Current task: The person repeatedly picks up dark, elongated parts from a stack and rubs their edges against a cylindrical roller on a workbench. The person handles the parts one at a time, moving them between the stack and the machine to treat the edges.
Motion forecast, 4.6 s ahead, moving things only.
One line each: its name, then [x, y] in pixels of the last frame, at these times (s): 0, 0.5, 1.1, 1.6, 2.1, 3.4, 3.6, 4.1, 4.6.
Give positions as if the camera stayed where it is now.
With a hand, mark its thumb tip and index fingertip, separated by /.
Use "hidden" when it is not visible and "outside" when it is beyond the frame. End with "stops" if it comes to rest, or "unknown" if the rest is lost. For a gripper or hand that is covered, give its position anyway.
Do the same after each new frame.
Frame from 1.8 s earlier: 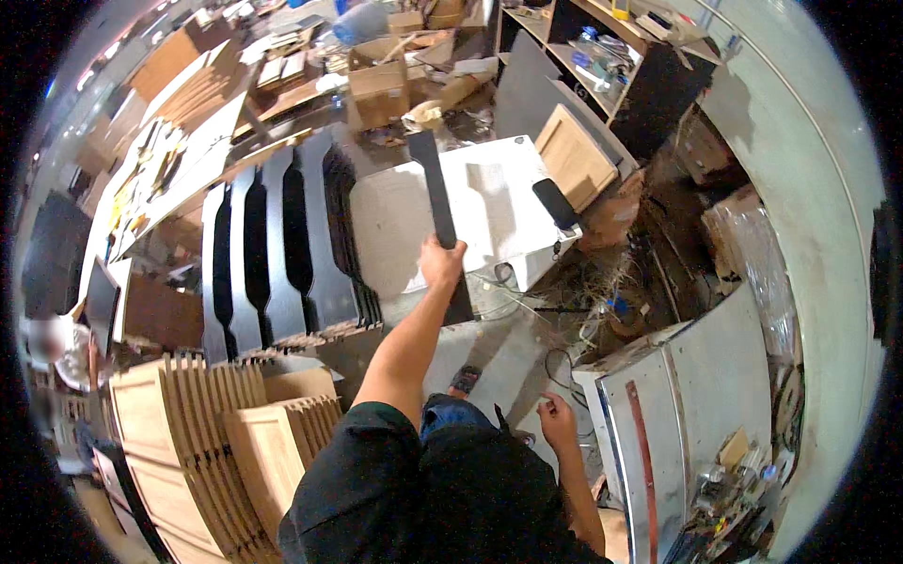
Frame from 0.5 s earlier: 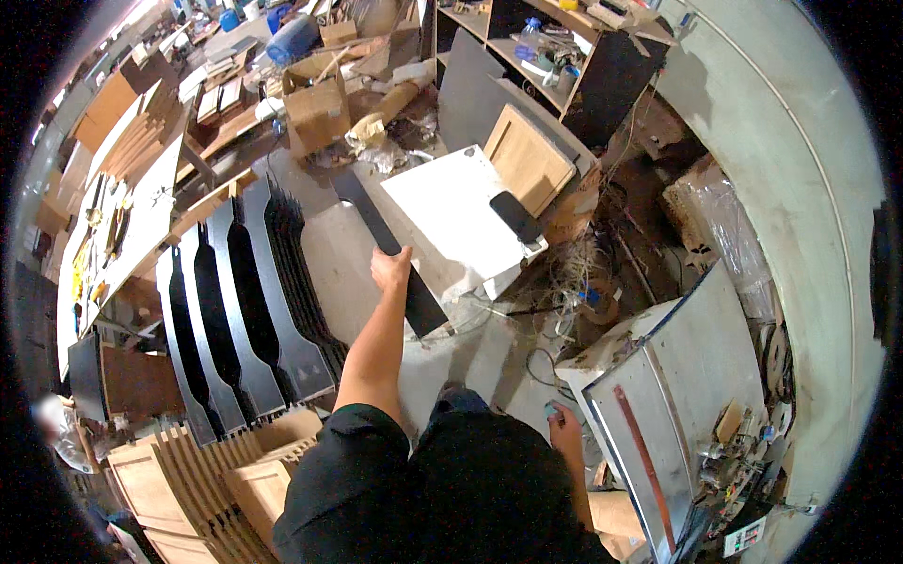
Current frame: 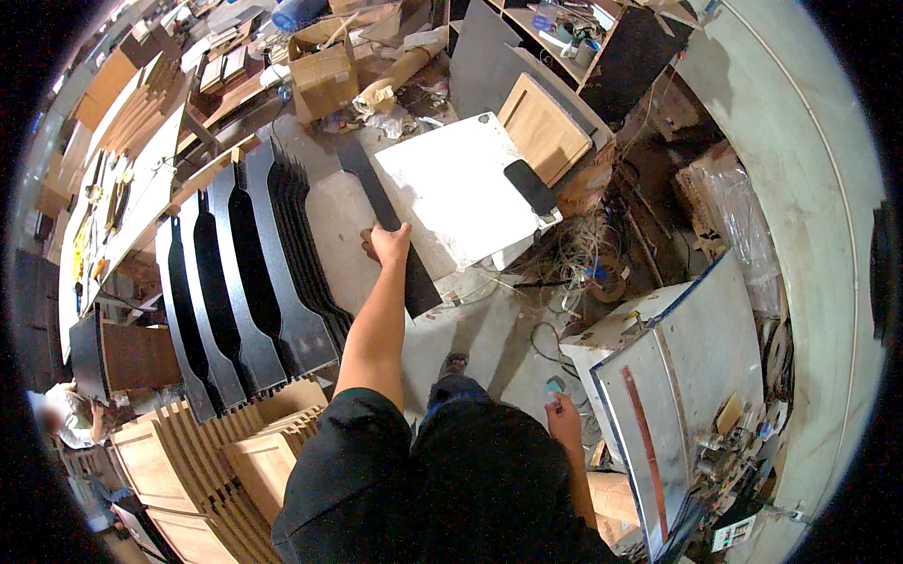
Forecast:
dark elongated notched board: [389, 224] [386, 223] [443, 176] [438, 200] [390, 231] [396, 221] [428, 248] stops
left hand: [407, 227]/[382, 224] [404, 235]/[369, 224] [440, 212]/[425, 175] [417, 197]/[438, 187] [379, 216]/[399, 212] [407, 215]/[375, 195] [467, 266]/[455, 236] [636, 414]/[654, 397] [646, 414]/[654, 390]
right hand: [547, 405]/[554, 394] [545, 405]/[551, 394] [542, 403]/[546, 391] [540, 408]/[544, 397] [542, 422]/[545, 414] [538, 447]/[542, 439] [531, 450]/[534, 445] [579, 491]/[582, 486] [638, 524]/[642, 518]

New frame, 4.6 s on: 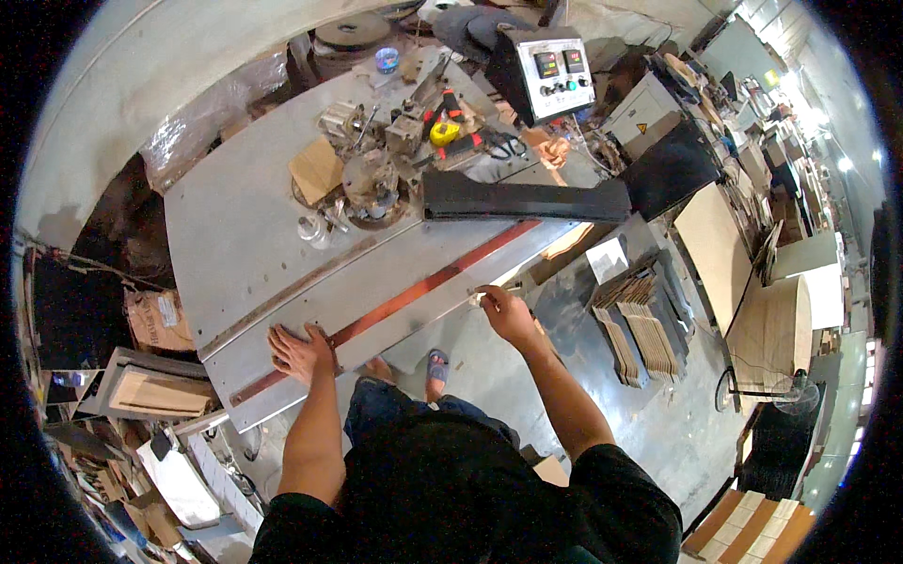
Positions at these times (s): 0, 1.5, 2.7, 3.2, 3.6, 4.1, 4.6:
dark elongated notched board: [525, 199] [525, 199] [457, 284] [441, 265] stops
left hand: [306, 326]/[275, 326] [306, 338]/[275, 331] [332, 325]/[322, 312] [374, 271]/[353, 250] [367, 267]/[341, 263] [373, 274]/[344, 257] [359, 284]/[333, 265]
right hand: [485, 299]/[480, 289] [515, 118]/[533, 94] [496, 293]/[480, 265] [472, 277]/[460, 251] [428, 278]/[430, 246] [415, 274]/[416, 244] [407, 277]/[405, 249]

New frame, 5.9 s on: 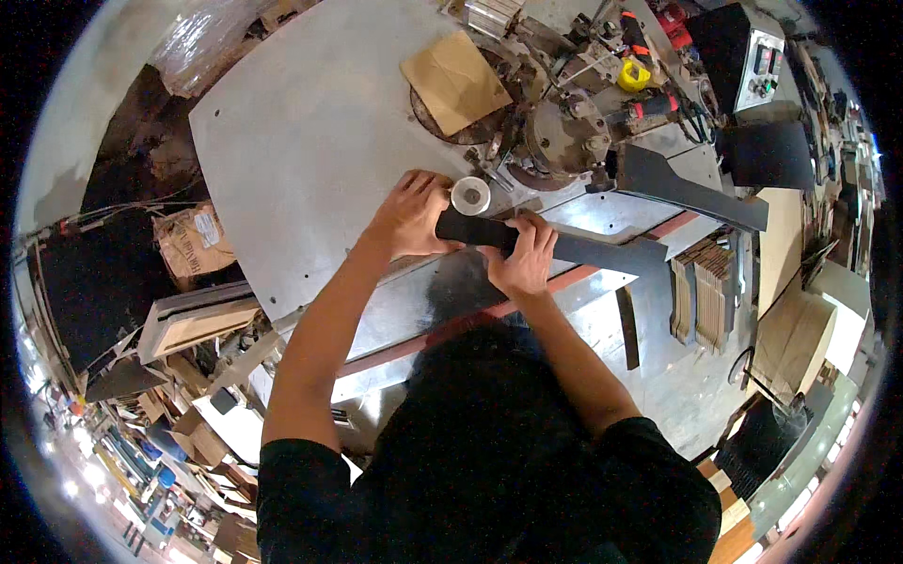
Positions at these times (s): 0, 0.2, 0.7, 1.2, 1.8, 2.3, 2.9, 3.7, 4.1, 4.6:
dark elongated notched board: [556, 245] [546, 235] [502, 224] [485, 222] [459, 217] [440, 215] [410, 217] [348, 261] [327, 286] [277, 456]
left hand: [457, 242]/[449, 194] [446, 235]/[438, 197] [436, 238]/[426, 225] [428, 234]/[416, 212] [403, 232]/[390, 197] [433, 235]/[426, 200] [399, 238]/[389, 202] [324, 259]/[308, 228] [338, 284]/[310, 265] [298, 396]/[279, 400]
right hand: [489, 243]/[511, 217] [493, 245]/[516, 215] [497, 245]/[523, 233] [487, 239]/[506, 211] [495, 241]/[504, 221] [504, 244]/[521, 216] [507, 243]/[537, 206] [484, 239]/[502, 207] [484, 223]/[496, 195] [414, 295]/[407, 279]

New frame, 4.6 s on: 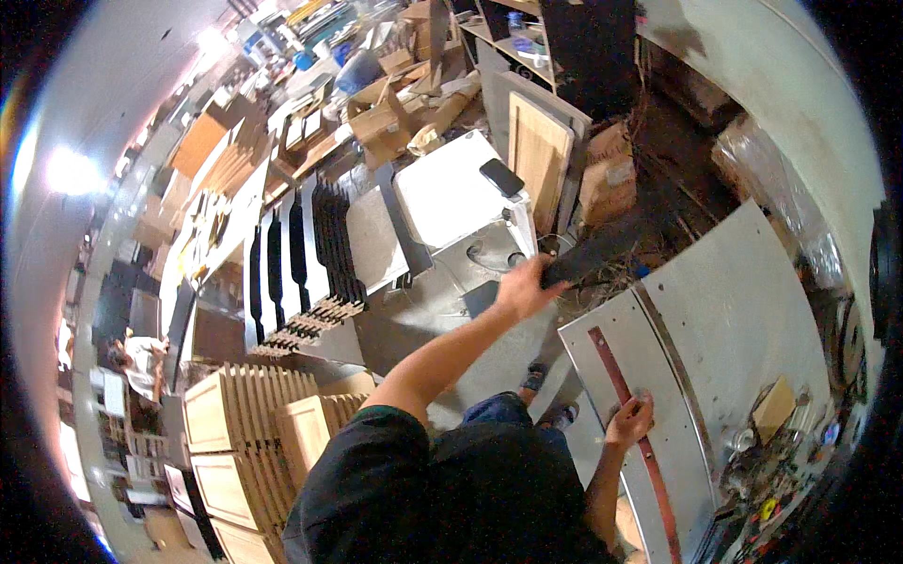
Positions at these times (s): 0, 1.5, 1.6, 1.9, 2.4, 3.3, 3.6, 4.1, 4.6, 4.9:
dark elongated notched board: [557, 271] [391, 220] [392, 220] [394, 219] [403, 227] stops
dark elongated notched board: outside outside outside outside outside outside outside outside [691, 563] [671, 532]
left hand: [561, 288]/[546, 262] [414, 233]/[403, 237] [414, 233]/[403, 237] [414, 232]/[400, 241] [500, 259]/[476, 237] [667, 469]/[687, 453] [666, 470]/[684, 452] [669, 474]/[687, 455] [677, 471]/[689, 457] [678, 431]/[682, 423]
right hand: [637, 397]/[649, 390] [643, 405]/[652, 398] [642, 404]/[652, 397] [642, 407]/[651, 401] [677, 474]/[692, 470] unknown

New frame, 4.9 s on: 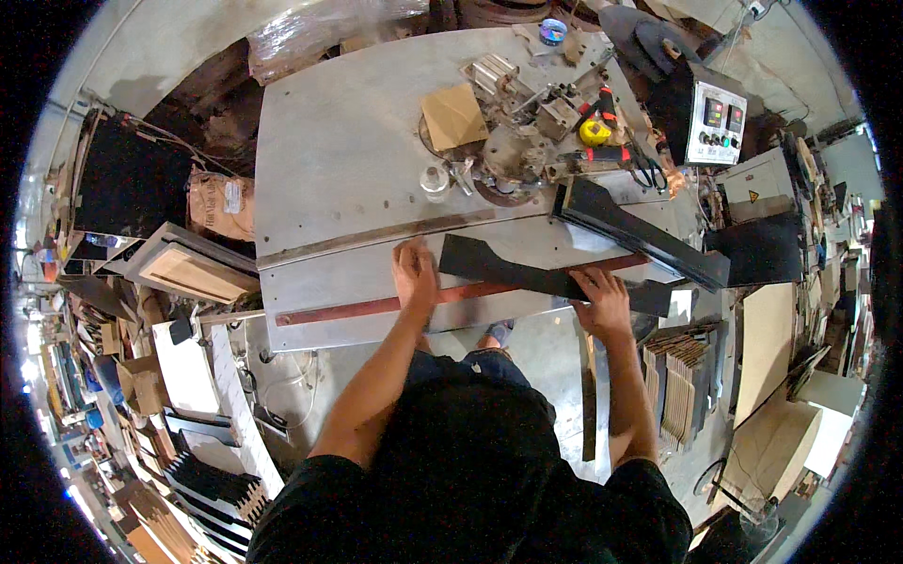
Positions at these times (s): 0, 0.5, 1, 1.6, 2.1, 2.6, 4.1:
dark elongated notched board: [550, 282] [517, 267] [552, 262] [556, 266] [535, 260] [510, 247] [450, 226]
left hand: [425, 250]/[422, 240] [436, 255]/[421, 231] [479, 243]/[458, 218] [468, 250]/[443, 230] [442, 254]/[419, 231] [419, 251]/[415, 200] [411, 235]/[407, 217]
right hand: [579, 302]/[576, 268] [549, 289]/[553, 260] [539, 275]/[555, 244] [517, 265]/[525, 236] [492, 261]/[498, 232] [478, 259]/[483, 230] [450, 243]/[471, 214]

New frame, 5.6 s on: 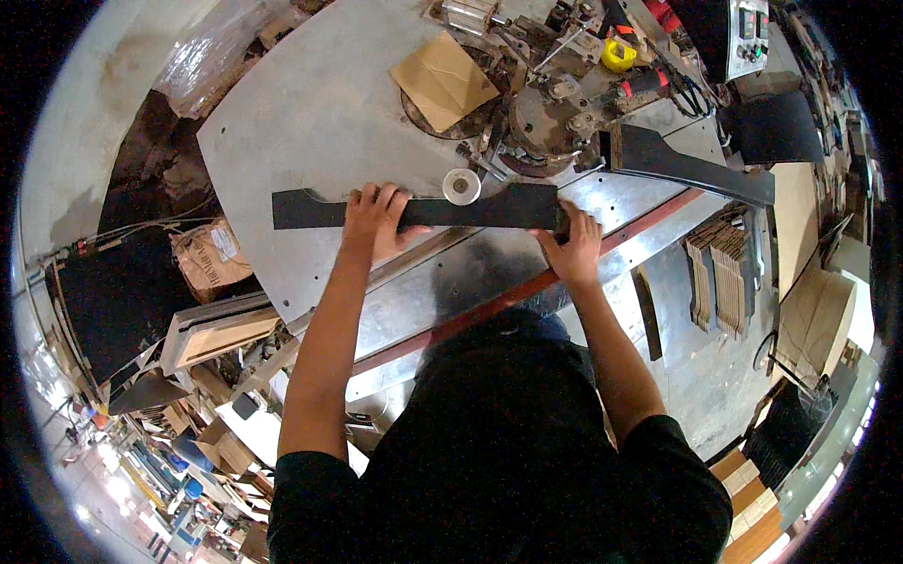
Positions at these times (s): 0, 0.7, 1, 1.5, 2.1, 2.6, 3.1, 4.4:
dark elongated notched board: [416, 211] [386, 227] [373, 233] [354, 243] [294, 327] [331, 454] [315, 478] [298, 462]
left hand: [425, 229]/[405, 195] [363, 241]/[353, 206] [339, 253]/[329, 219] [333, 262]/[318, 233] [304, 353]/[280, 344] [343, 450]/[335, 449] [328, 473]/[304, 468] [291, 454]/[292, 467]
right hand: [532, 233]/[566, 199] [484, 240]/[523, 214] [477, 238]/[515, 212] [458, 236]/[487, 207] [401, 314]/[393, 299] [428, 375]/[420, 367] [348, 466]/[314, 479] [319, 462]/[299, 455]

